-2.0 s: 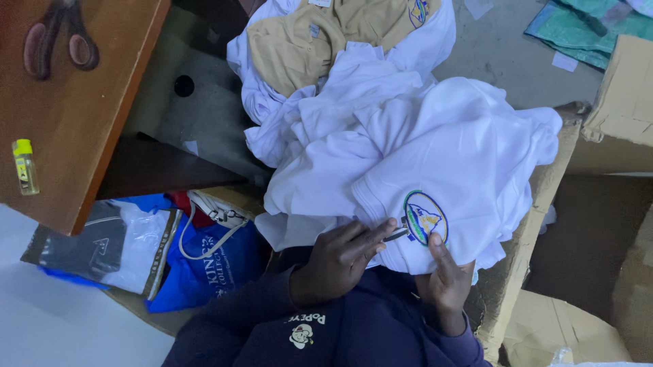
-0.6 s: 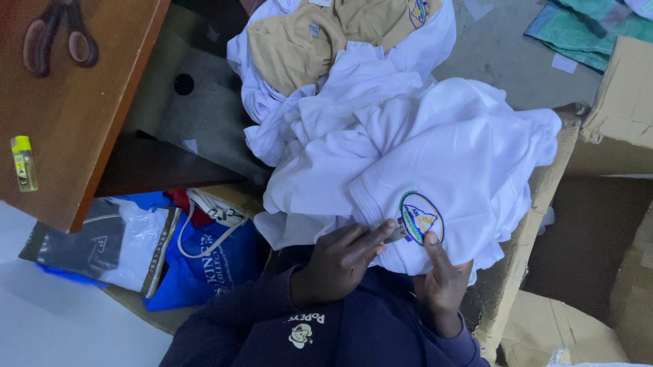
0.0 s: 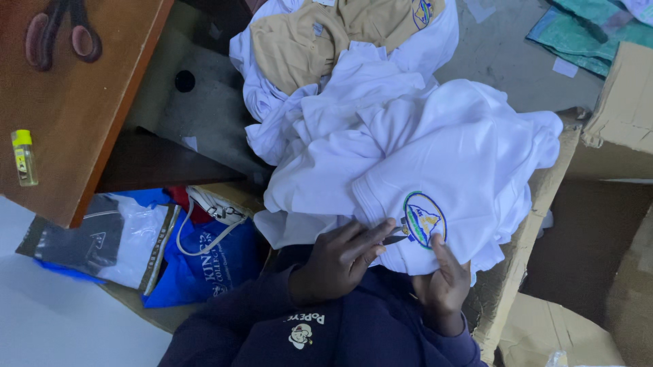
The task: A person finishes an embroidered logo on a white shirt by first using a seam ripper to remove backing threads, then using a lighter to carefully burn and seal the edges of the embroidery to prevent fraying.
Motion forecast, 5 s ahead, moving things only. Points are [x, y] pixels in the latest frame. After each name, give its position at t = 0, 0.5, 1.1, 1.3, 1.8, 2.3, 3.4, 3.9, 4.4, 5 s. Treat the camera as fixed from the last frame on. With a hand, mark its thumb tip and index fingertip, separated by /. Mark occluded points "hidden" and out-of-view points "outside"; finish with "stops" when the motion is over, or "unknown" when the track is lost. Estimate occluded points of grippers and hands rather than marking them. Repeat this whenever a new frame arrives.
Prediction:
pink thread snips: [390, 239] [392, 247] [392, 244] [392, 243] [392, 239] [394, 244] [387, 235] [372, 231] [390, 233] [390, 232]
left hand: [381, 247]/[391, 220] [383, 255]/[398, 228] [382, 253]/[398, 227] [383, 253]/[398, 224] [383, 247]/[398, 229] [385, 255]/[401, 233] [399, 243]/[395, 228] [387, 233]/[386, 232] [386, 243]/[395, 212] [386, 242]/[398, 221]
right hand: [418, 253]/[434, 238] [415, 255]/[438, 236] [415, 253]/[437, 240] [414, 255]/[438, 240] [417, 251]/[435, 235] [419, 255]/[433, 237] [418, 245]/[423, 232] [423, 254]/[427, 234] [427, 243]/[445, 224] [420, 250]/[434, 234]

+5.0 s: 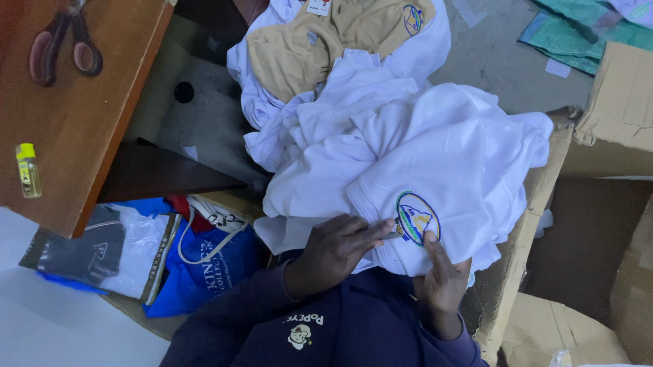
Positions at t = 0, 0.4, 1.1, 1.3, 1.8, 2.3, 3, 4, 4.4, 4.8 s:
white shirt with embroidered logo: [443, 187] [445, 184] [450, 178] [449, 178] [472, 173] [468, 176] [458, 182] [448, 174] stops
pink thread snips: [386, 233] [374, 240] [380, 212] [380, 216] [153, 97] [94, 114] stops
yellow lighter: [29, 170] [29, 170] [29, 170] [29, 170] [29, 170] [39, 143] [412, 234] [402, 228] [403, 225] [407, 230]
left hand: [382, 243]/[393, 222] [385, 262]/[389, 235] [384, 224]/[387, 179] [379, 227]/[388, 193] [168, 109]/[150, 95] [44, 137]/[43, 145] [421, 240]/[430, 227] [409, 210]/[400, 240] [404, 204]/[397, 239] [402, 224]/[407, 245]
right hand: [417, 251]/[430, 235] [415, 253]/[430, 236] [441, 249]/[421, 220] [437, 253]/[424, 231] [440, 201]/[432, 187] unknown

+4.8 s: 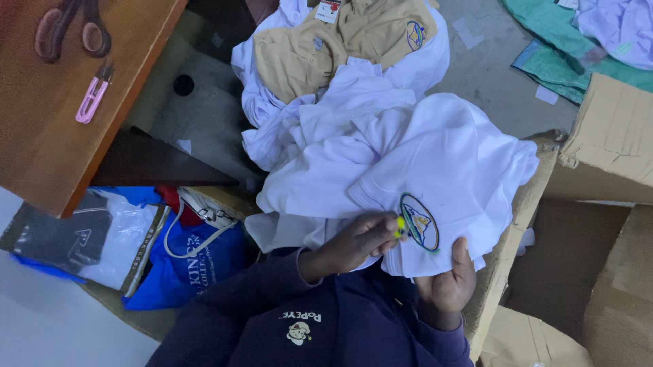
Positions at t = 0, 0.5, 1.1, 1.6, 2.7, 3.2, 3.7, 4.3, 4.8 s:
yellow lighter: [398, 227] [389, 226] [383, 223] [393, 223] [382, 214] [380, 209] [378, 209] [379, 206] hidden
left hand: [394, 222]/[397, 243] [393, 207]/[385, 238] [389, 200]/[387, 234] [393, 210]/[381, 236] [390, 188]/[373, 223] [386, 187]/[382, 215] [386, 184]/[375, 221] [381, 184]/[373, 216] [389, 188]/[371, 212]
right hand: [463, 238]/[440, 204] [455, 239]/[440, 203] [456, 239]/[441, 203] [458, 240]/[449, 206] [462, 237]/[448, 197] [465, 237]/[446, 197] [465, 237]/[448, 197] stops

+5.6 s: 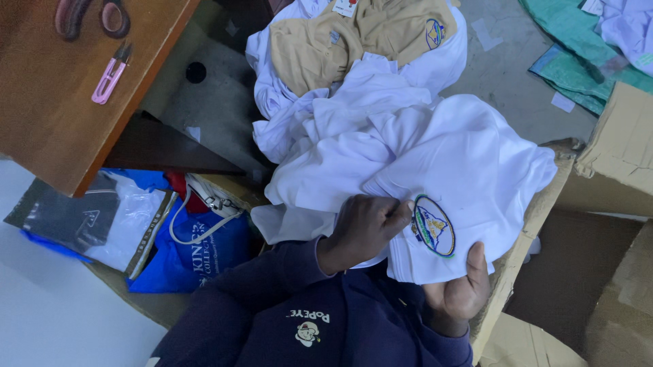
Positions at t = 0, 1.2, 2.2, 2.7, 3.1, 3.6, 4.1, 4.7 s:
white shirt with embroidered logo: [455, 181] [447, 192] [461, 196] stops
pink thread snips: [111, 74] [118, 64] [423, 226] [425, 226] [425, 224] [429, 221] [430, 218] [418, 230]
left hand: [410, 205]/[386, 225] [116, 78]/[114, 66] [415, 233]/[436, 212] [419, 234]/[440, 213] [419, 233]/[440, 212] [419, 226]/[440, 212] [421, 224]/[441, 210] [412, 241]/[429, 215]
right hand: [481, 244]/[465, 204] [422, 266]/[433, 246] [443, 260]/[442, 241] [451, 250]/[435, 224] [455, 245]/[441, 218] [455, 244]/[440, 219] [449, 249]/[439, 229] [456, 248]/[441, 220]

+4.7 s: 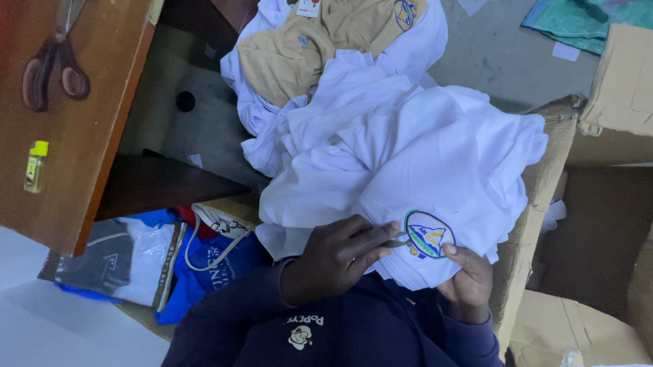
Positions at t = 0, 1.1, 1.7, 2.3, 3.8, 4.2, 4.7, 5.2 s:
white shirt with embroidered logo: [445, 186] [437, 180] [438, 181] [438, 184] [460, 195] [444, 206] [431, 203] [419, 217]
pink thread snips: [388, 244] [373, 233] [373, 233] [373, 233] [401, 243] [380, 221] [354, 188] [339, 219]
left hand: [387, 253]/[397, 225] [378, 244]/[382, 215] [380, 238]/[377, 216] [382, 255]/[385, 222] [418, 244]/[446, 220] [398, 201]/[407, 190] [378, 175]/[391, 169] [358, 279]/[359, 266]
right hand: [445, 247]/[428, 218] [425, 251]/[421, 241] [432, 246]/[424, 222] [425, 255]/[429, 227] [430, 256]/[429, 242] [444, 249]/[421, 226] [427, 222]/[432, 179] [445, 229]/[458, 210]

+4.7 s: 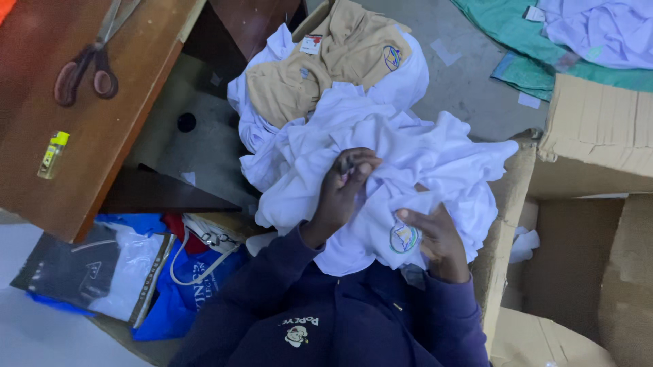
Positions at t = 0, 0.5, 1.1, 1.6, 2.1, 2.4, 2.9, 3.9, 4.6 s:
white shirt with embroidered logo: [413, 194] [402, 197] [390, 199] [388, 190] [392, 189] [403, 186] stops
pink thread snips: [349, 167] [336, 192] [319, 222] [56, 149] [58, 155] [60, 159] [63, 165] stops
large scissors with black and red handles: [96, 49] [96, 49] [96, 49] [96, 49] [93, 54] [120, 76] [330, 277] [350, 260] [354, 251]
left hand: [368, 165]/[379, 163] [349, 251]/[351, 238] [335, 220]/[341, 198] [89, 142]/[75, 140] [111, 83]/[92, 85] [130, 117]/[131, 116] [312, 313]/[313, 294] [325, 285]/[324, 267] [344, 284]/[342, 255]
right hand: [410, 210]/[414, 178] [424, 207]/[435, 195] [329, 256]/[364, 212] [357, 243]/[365, 241] [368, 258]/[368, 250] [411, 244]/[403, 214] [426, 226]/[424, 201] [400, 258]/[396, 248] [379, 257]/[378, 250]

